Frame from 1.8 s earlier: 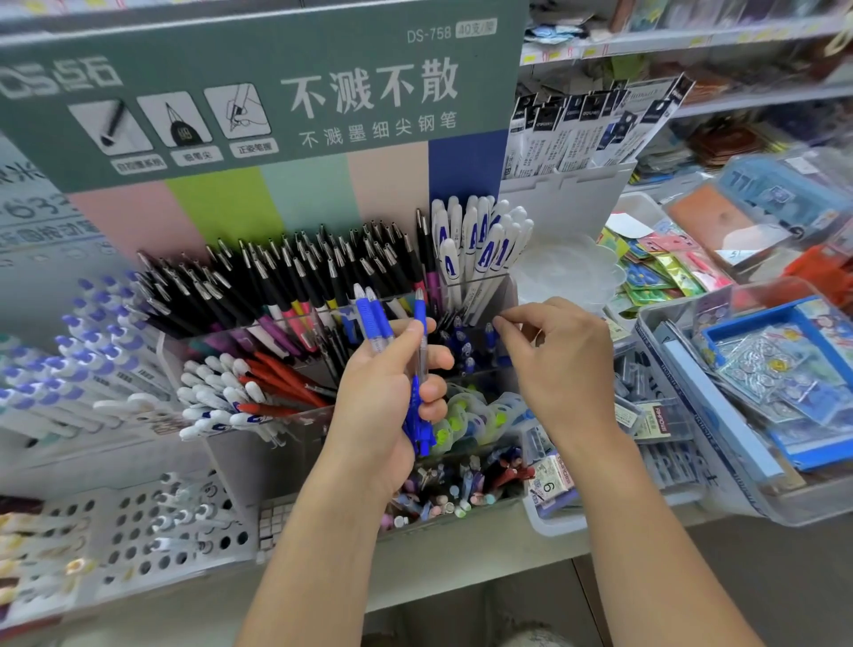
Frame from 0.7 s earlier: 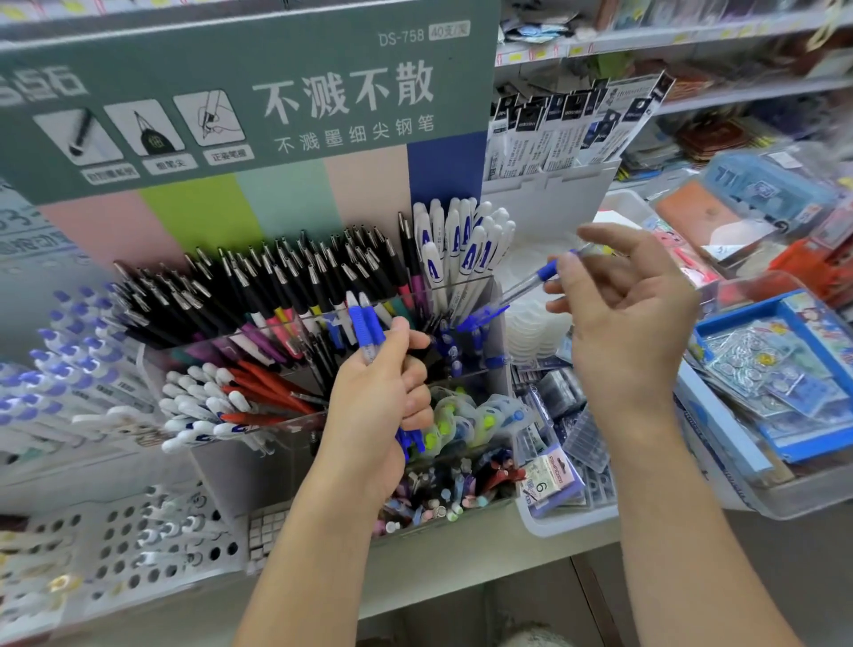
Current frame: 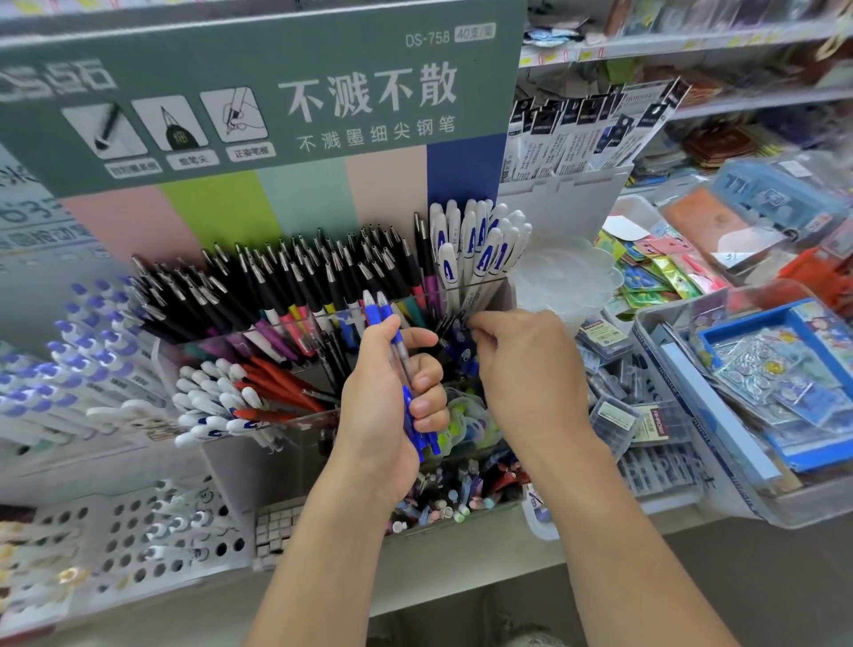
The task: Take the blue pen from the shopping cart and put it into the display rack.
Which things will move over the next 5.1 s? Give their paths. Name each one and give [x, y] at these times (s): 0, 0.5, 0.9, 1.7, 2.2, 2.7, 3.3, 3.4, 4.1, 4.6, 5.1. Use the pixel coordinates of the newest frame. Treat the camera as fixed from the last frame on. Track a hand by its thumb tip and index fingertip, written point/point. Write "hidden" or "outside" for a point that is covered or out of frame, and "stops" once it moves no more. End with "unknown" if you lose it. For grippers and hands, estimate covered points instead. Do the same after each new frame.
blue pen: [405, 370] [400, 369] [439, 370] [549, 283] hidden hidden hidden hidden hidden hidden hidden
blue pen: [393, 374] [389, 373] [425, 372] [400, 379] [398, 375] [440, 344] [554, 276] [527, 290] hidden hidden hidden
left hand: [396, 318]/[434, 342] [394, 314]/[431, 342] [447, 319]/[479, 342] [427, 318]/[455, 360] [396, 347]/[408, 356] [448, 322]/[462, 316] [419, 315]/[433, 306] [404, 319]/[425, 309] [444, 357]/[436, 335] [467, 360]/[449, 322] [719, 505]/[712, 490]
right hand: [484, 323]/[473, 331] [467, 352]/[445, 305] [511, 293]/[501, 305] [606, 252]/[611, 250] [492, 322]/[490, 321] [501, 309]/[486, 303] [608, 246]/[608, 233] [564, 266]/[570, 241] [466, 340]/[490, 378] [469, 327]/[494, 350] [773, 498]/[760, 510]

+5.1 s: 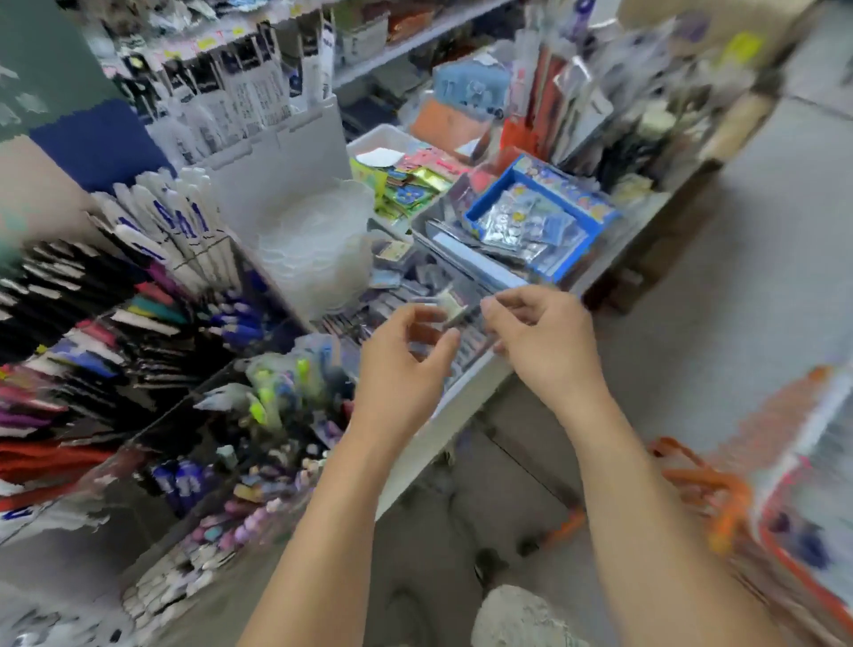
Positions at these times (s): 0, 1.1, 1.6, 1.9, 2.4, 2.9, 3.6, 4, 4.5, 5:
bunch of blue pens: hidden [820, 557] [797, 554] [791, 549] [767, 539] [794, 540] [811, 556] outside [687, 476] outside
left hand: [454, 324]/[447, 316] [807, 535]/[802, 542] [782, 538]/[776, 519] [760, 541]/[763, 529] [746, 510]/[760, 507] [763, 473]/[771, 485] [828, 502]/[801, 488] outside [698, 437]/[711, 459] outside
right hand: [481, 298]/[482, 311] outside/[850, 597] [824, 550]/[829, 572] [777, 526]/[828, 569] [771, 534]/[791, 544] [775, 519]/[787, 519] [783, 546]/[785, 537] outside/[849, 506] [779, 453]/[717, 446] outside

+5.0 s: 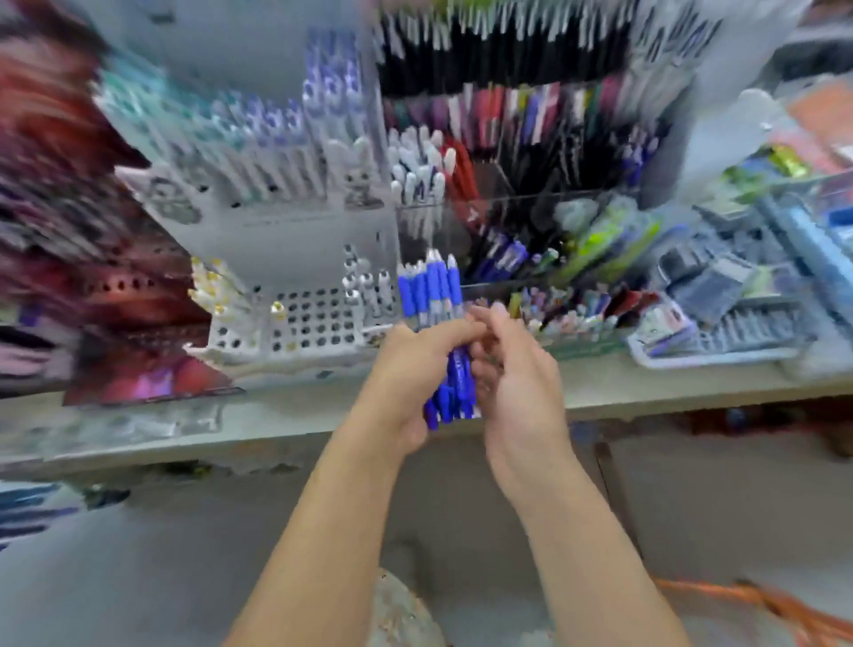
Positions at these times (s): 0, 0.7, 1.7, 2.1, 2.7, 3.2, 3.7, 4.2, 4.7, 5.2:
bunch of blue pens: [439, 340] [427, 282] [387, 268] [393, 270] [413, 291] [380, 312] [382, 304] [408, 287] [447, 274] [396, 288]
blue pen: hidden [468, 268] [447, 243] hidden hidden hidden hidden hidden hidden hidden
blue pen: hidden hidden hidden hidden [430, 284] [463, 257] [450, 256] hidden hidden hidden
blue pen: hidden hidden hidden hidden hidden hidden hidden hidden [481, 273] [507, 214]
left hand: [490, 327]/[491, 326] [464, 258]/[458, 260] [431, 242]/[412, 260] [433, 237]/[415, 261] [449, 287]/[440, 286] [416, 280]/[417, 291] [416, 269]/[406, 286] [447, 260]/[445, 271] [494, 253]/[507, 258] [429, 260]/[427, 261]
right hand: [487, 315]/[462, 318] [471, 226]/[474, 236] [446, 243]/[446, 237] [454, 243]/[462, 236] [429, 254]/[426, 267] [477, 237]/[477, 244] [452, 253]/[453, 264] [454, 232]/[451, 253] [473, 239]/[478, 247] [531, 197]/[534, 196]

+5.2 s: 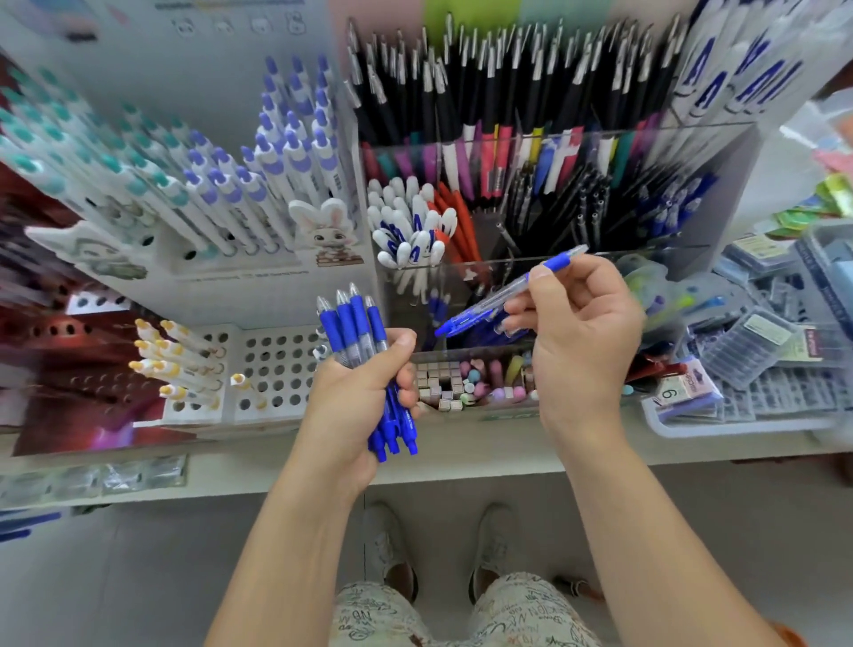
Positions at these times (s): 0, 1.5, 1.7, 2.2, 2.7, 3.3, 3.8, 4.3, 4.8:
bunch of blue pens: [371, 371] [412, 380] [399, 379] [348, 368] [349, 367] [385, 369] [396, 363] [347, 384] [355, 394]
blue pen: hidden [439, 389] [459, 370] [449, 314] [420, 320] hidden hidden hidden hidden
blue pen: hidden hidden hidden hidden hidden [413, 368] [482, 339] [439, 315] [428, 319]
left hand: [411, 337]/[410, 340] [461, 342]/[464, 362] [439, 332]/[450, 347] [383, 321]/[371, 343] [389, 323]/[377, 347] [438, 339]/[446, 348] [429, 323]/[452, 337] [355, 330]/[386, 349] [380, 340]/[395, 360]
right hand: [537, 271]/[541, 275] [442, 318]/[436, 331] [474, 303]/[469, 321] [483, 289]/[478, 285] [427, 309]/[431, 299] [438, 299]/[422, 325] [527, 276]/[515, 284] [477, 292]/[469, 286] [437, 311]/[441, 312]

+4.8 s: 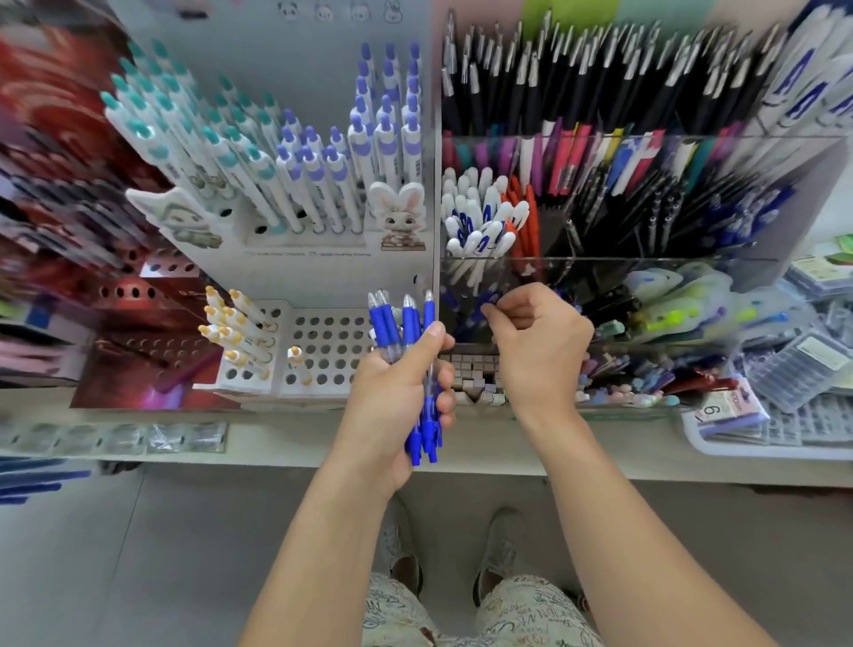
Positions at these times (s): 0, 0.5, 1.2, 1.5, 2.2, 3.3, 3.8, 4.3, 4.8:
bunch of blue pens: [412, 375] [438, 374] [408, 346] [409, 351] [435, 356] [400, 348] [403, 344] [457, 346] [439, 341]
blue pen: hidden [461, 373] [520, 293] [477, 312] hidden hidden hidden hidden hidden
blue pen: hidden hidden hidden hidden [463, 360] [477, 317] hidden hidden hidden
blue pen: hidden hidden hidden hidden hidden hidden [434, 340] [494, 355] [530, 316]
left hand: [441, 324]/[452, 345] [488, 330]/[493, 355] [423, 276]/[442, 312] [414, 293]/[433, 321] [480, 308]/[475, 327] [412, 313]/[425, 314] [442, 298]/[450, 300] [516, 321]/[527, 323] [468, 294]/[500, 318]
right hand: [489, 303]/[495, 305] [477, 314]/[464, 320] [560, 272]/[555, 263] [494, 295]/[491, 286] [505, 283]/[501, 307] [488, 306]/[489, 289] [487, 323]/[498, 293] [540, 286]/[530, 294] [579, 277]/[580, 281]

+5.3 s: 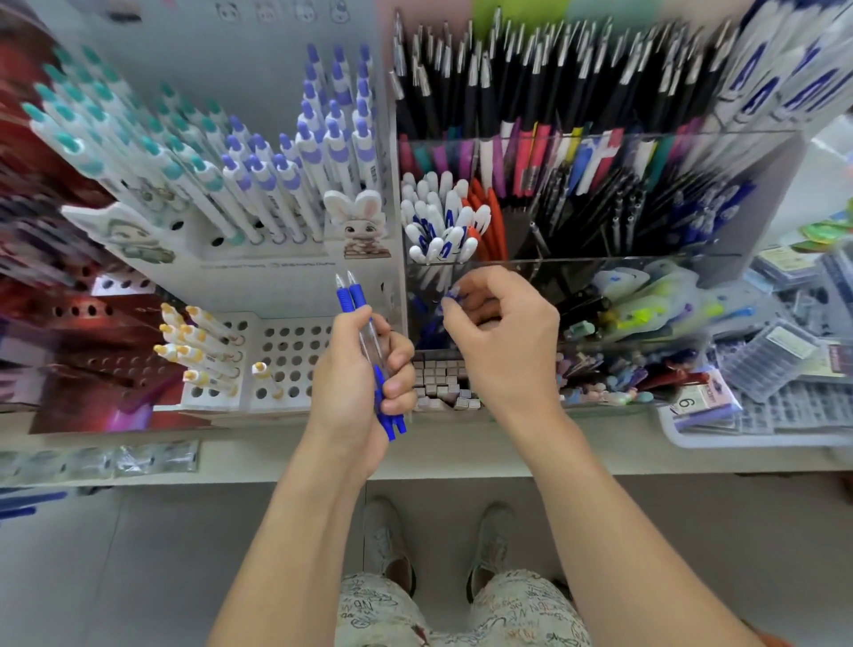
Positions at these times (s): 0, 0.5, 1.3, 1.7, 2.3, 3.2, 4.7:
blue pen: hidden [400, 349] [475, 283] [444, 312] hidden hidden hidden
blue pen: hidden [371, 354] [388, 352] [383, 335] [404, 325] [482, 321] hidden
left hand: [372, 308]/[386, 333] [410, 307]/[420, 322] [369, 280]/[418, 335] [380, 307]/[407, 312] [403, 321]/[425, 324] [449, 344]/[469, 340] [426, 319]/[426, 298]
right hand: [451, 301]/[454, 297] [457, 306]/[463, 286] [540, 255]/[521, 248] [458, 298]/[456, 285] [468, 298]/[465, 278] [527, 279]/[507, 277] [437, 334]/[433, 287]

